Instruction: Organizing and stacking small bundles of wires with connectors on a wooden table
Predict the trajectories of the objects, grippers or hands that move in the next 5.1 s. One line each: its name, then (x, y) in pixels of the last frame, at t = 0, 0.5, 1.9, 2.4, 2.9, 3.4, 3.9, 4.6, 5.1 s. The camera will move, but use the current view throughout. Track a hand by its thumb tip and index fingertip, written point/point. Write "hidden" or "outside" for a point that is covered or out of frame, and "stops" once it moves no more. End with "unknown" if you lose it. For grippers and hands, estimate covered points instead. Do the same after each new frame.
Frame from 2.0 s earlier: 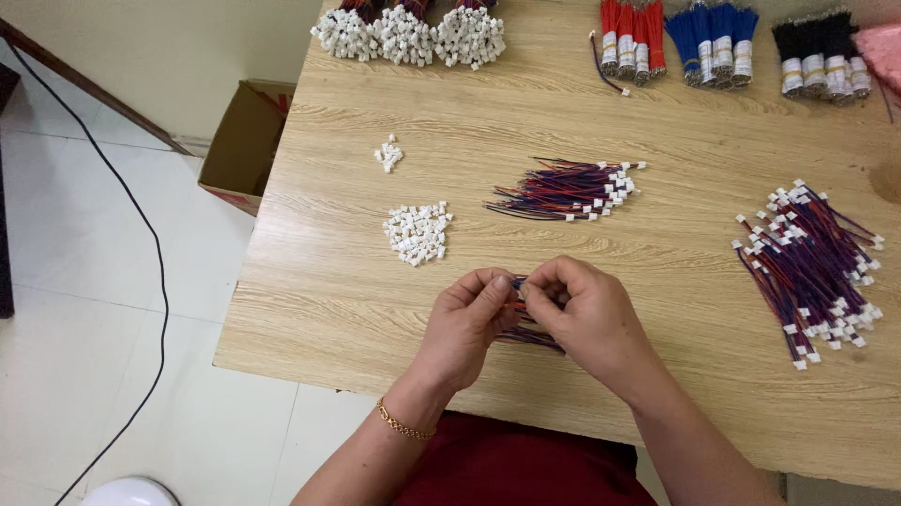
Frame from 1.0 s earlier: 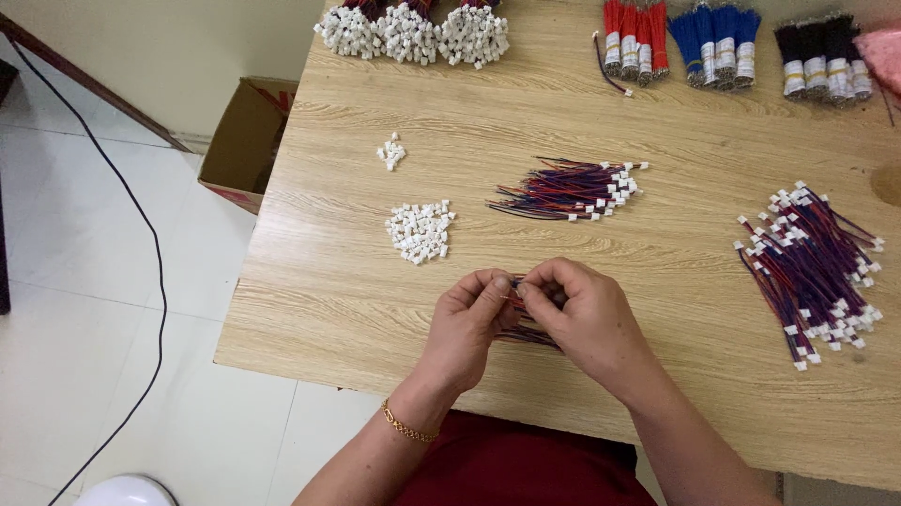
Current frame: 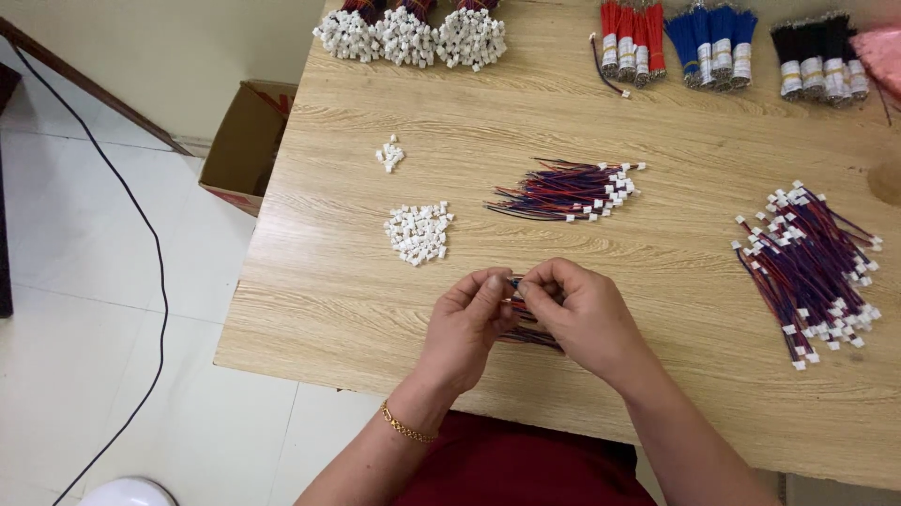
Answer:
left hand: (497, 278)/(508, 273) (490, 284)/(500, 275) (500, 290)/(511, 280) (507, 293)/(518, 283) (509, 292)/(516, 279) (508, 292)/(516, 284) (517, 293)/(524, 286) (508, 283)/(514, 277) (506, 287)/(513, 280)
right hand: (525, 291)/(524, 292) (525, 298)/(525, 299) (522, 305)/(529, 304) (533, 305)/(538, 308) (530, 299)/(534, 304) (526, 300)/(532, 305) (527, 300)/(532, 304) (527, 297)/(527, 295) (528, 296)/(535, 295)

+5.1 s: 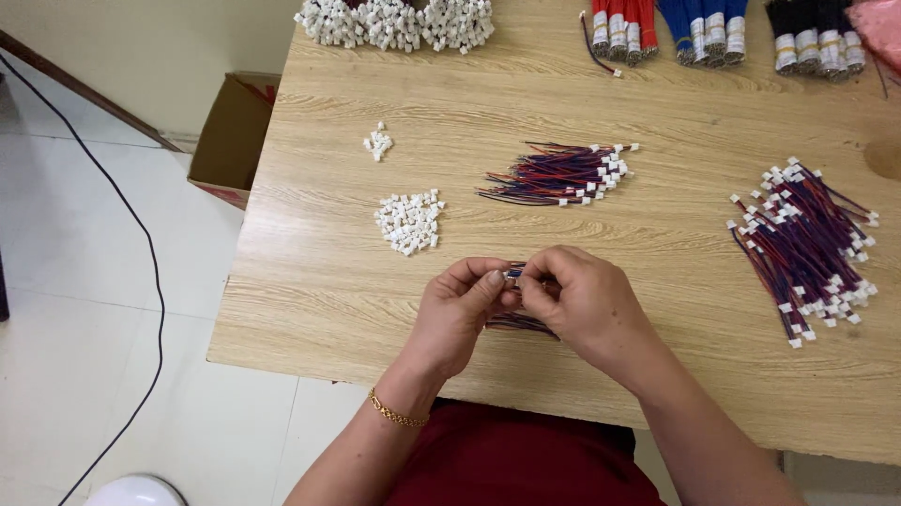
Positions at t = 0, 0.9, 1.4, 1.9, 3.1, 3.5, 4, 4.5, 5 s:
red and blue wire set with white connector: (515, 277) (539, 260) (539, 260) (539, 260) hidden hidden hidden hidden hidden
red and blue wire set with white connector: (521, 202) (528, 196) (549, 207) (559, 237) (518, 264) (510, 256) (517, 240) (508, 223) (512, 250)
left hand: (499, 274)/(506, 266) (485, 263)/(486, 251) (548, 220)/(544, 186) (497, 254)/(505, 262) (506, 266)/(508, 261) (493, 259)/(502, 263) (444, 219)/(447, 207) (437, 205)/(437, 205) (493, 252)/(492, 238)
right hand: (520, 283)/(528, 281) (559, 216)/(562, 199) (567, 214)/(560, 209) (618, 230)/(613, 220) (533, 273)/(531, 271) (518, 256)/(516, 249) (521, 249)/(521, 245) (513, 235)/(514, 238) (513, 258)/(518, 255)

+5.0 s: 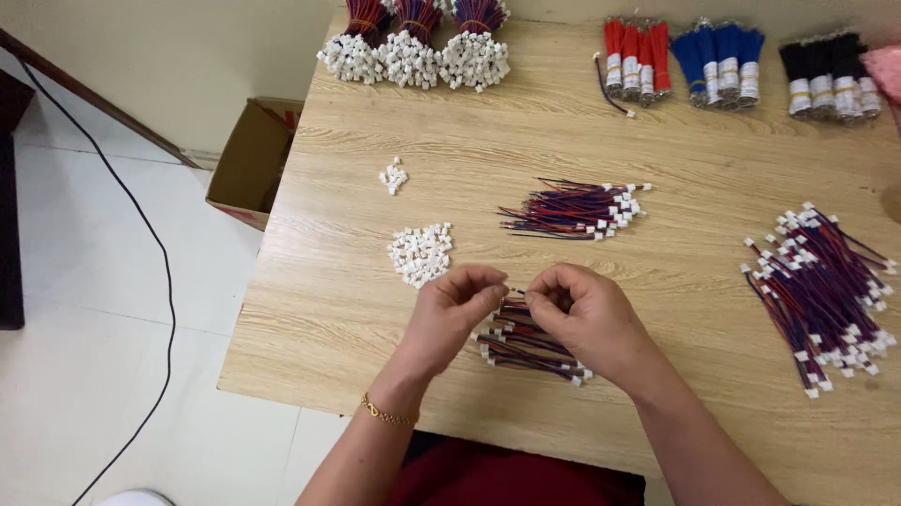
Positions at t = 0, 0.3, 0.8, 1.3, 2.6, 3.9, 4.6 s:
red and blue wire set with white connector: (525, 294) (527, 306) (531, 315) (526, 312) stops
small white connector housing: (504, 288) (517, 304) (522, 315) (521, 311) (513, 307) stops
left hand: (506, 291)/(504, 277) (518, 306)/(520, 298) (523, 312)/(523, 309) (518, 309)/(517, 308) (503, 302)/(514, 293) (512, 311)/(520, 301) (507, 299)/(514, 289)
right hand: (526, 300)/(531, 296) (532, 316)/(535, 312) (537, 327)/(539, 325) (531, 320)/(526, 320) (529, 323)/(532, 325) (530, 324)/(536, 329) (531, 326)/(528, 318)

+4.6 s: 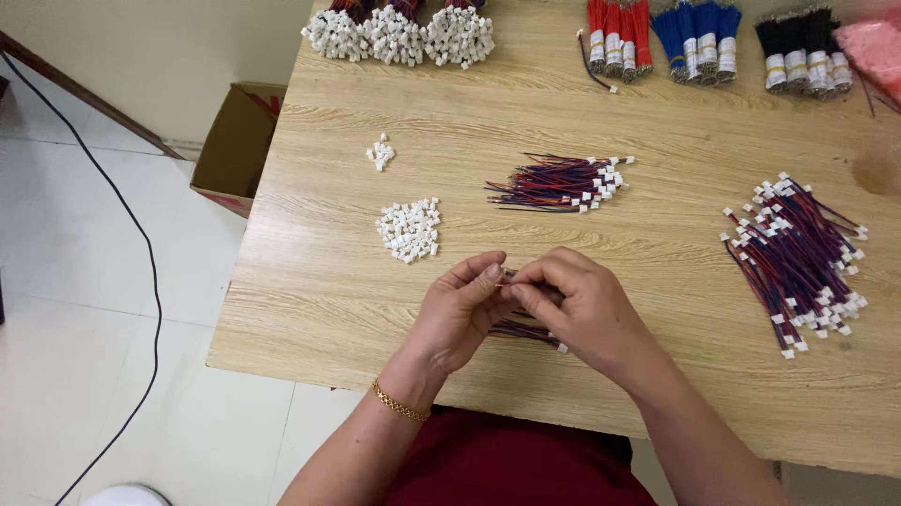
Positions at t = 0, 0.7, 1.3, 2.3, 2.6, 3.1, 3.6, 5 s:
red and blue wire set with white connector: (512, 278) (514, 278) (511, 270) (545, 272) (545, 272) (545, 272) hidden hidden
red and blue wire set with white connector: (538, 209) (538, 209) (538, 209) (549, 214) (578, 246) (558, 253) (526, 277) (501, 271)
left hand: (494, 268)/(501, 259) (493, 270)/(497, 259) (501, 268)/(501, 259) (520, 250)/(523, 220) (568, 257)/(572, 245) (505, 268)/(510, 275) (520, 283)/(523, 285) (492, 274)/(492, 271)
right hand: (517, 289)/(514, 281) (520, 280)/(530, 283) (513, 270)/(523, 275) (584, 229)/(589, 218) (585, 252)/(579, 242) (612, 243)/(620, 220) (538, 285)/(531, 281) (507, 278)/(512, 279)

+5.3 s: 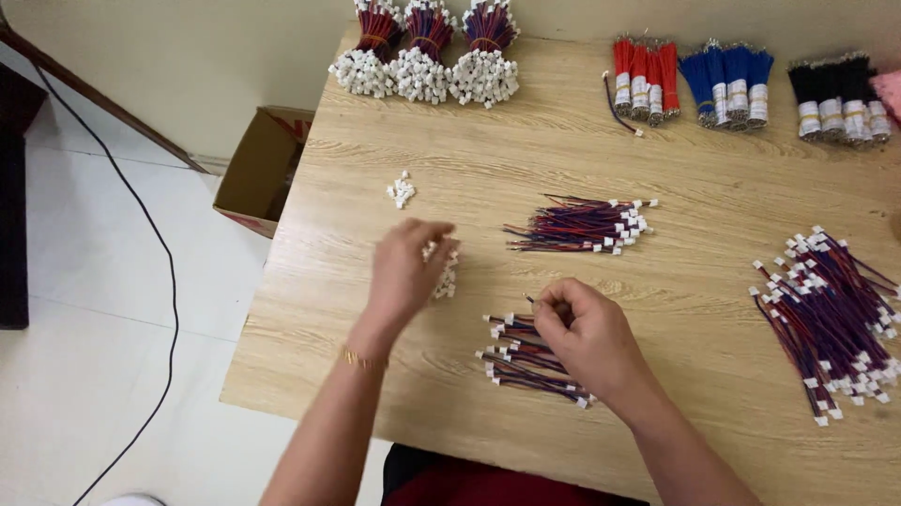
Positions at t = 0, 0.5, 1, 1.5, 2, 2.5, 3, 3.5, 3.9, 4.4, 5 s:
red and blue wire set with white connector: (536, 302) (531, 268) (539, 301) (543, 330) (535, 343) (540, 348) (538, 342) stops
small white connector housing: hidden hidden (521, 295) (522, 317) (524, 329) (529, 334) (529, 329) (517, 326) stops
left hand: (452, 246)/(454, 232) (456, 241)/(452, 241) (517, 295)/(524, 286) (516, 320)/(522, 310) (518, 327)/(524, 328) (526, 337)/(528, 339) (525, 331)/(527, 328) (507, 326)/(520, 314) (519, 333)/(528, 328) (520, 328)/(529, 336) (518, 329)/(523, 339)
right hand: (538, 314)/(538, 312) (537, 277)/(536, 282) (541, 302)/(544, 305) (547, 329)/(550, 329) (542, 345)/(542, 343) (545, 353)/(548, 353) (548, 343)/(546, 345) (542, 351)/(543, 353) (544, 350)/(544, 352) (542, 346)/(541, 349) (539, 341)/(541, 343)

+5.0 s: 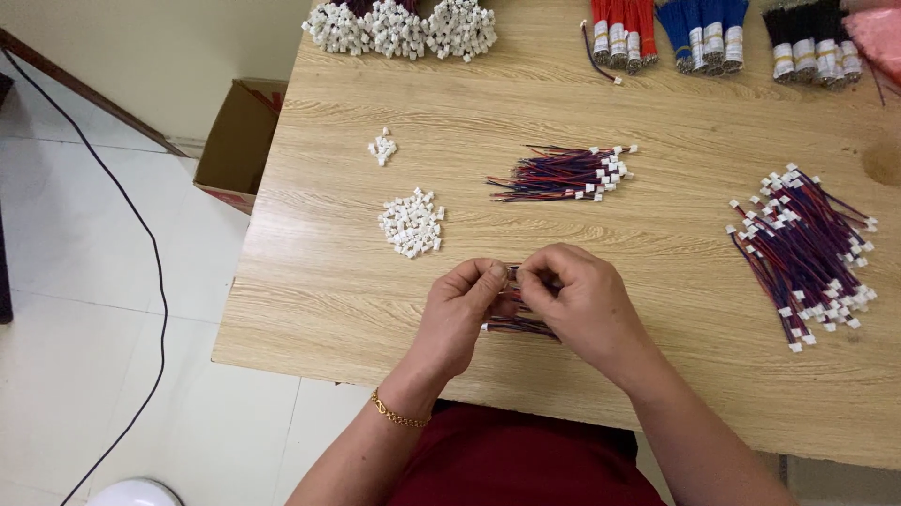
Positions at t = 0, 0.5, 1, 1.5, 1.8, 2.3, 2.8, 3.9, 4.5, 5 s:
red and blue wire set with white connector: (514, 274) (513, 273) (514, 275) (515, 275) (513, 272) (512, 274) (512, 272) (517, 269) (516, 261) (509, 237)
left hand: (502, 268)/(508, 279) (486, 263)/(499, 257) (490, 267)/(503, 260) (493, 269)/(505, 262) (500, 272)/(511, 265) (492, 261)/(502, 258) (493, 261)/(503, 256) (496, 263)/(507, 260) (503, 260)/(510, 254) (492, 235)/(499, 229)
right hand: (522, 274)/(524, 277) (519, 283)/(522, 288) (519, 287)/(523, 291) (521, 283)/(523, 287) (517, 281)/(519, 284) (513, 287)/(508, 279) (513, 282)/(518, 282) (527, 272)/(533, 283) (521, 267)/(525, 272) (511, 241)/(514, 235)

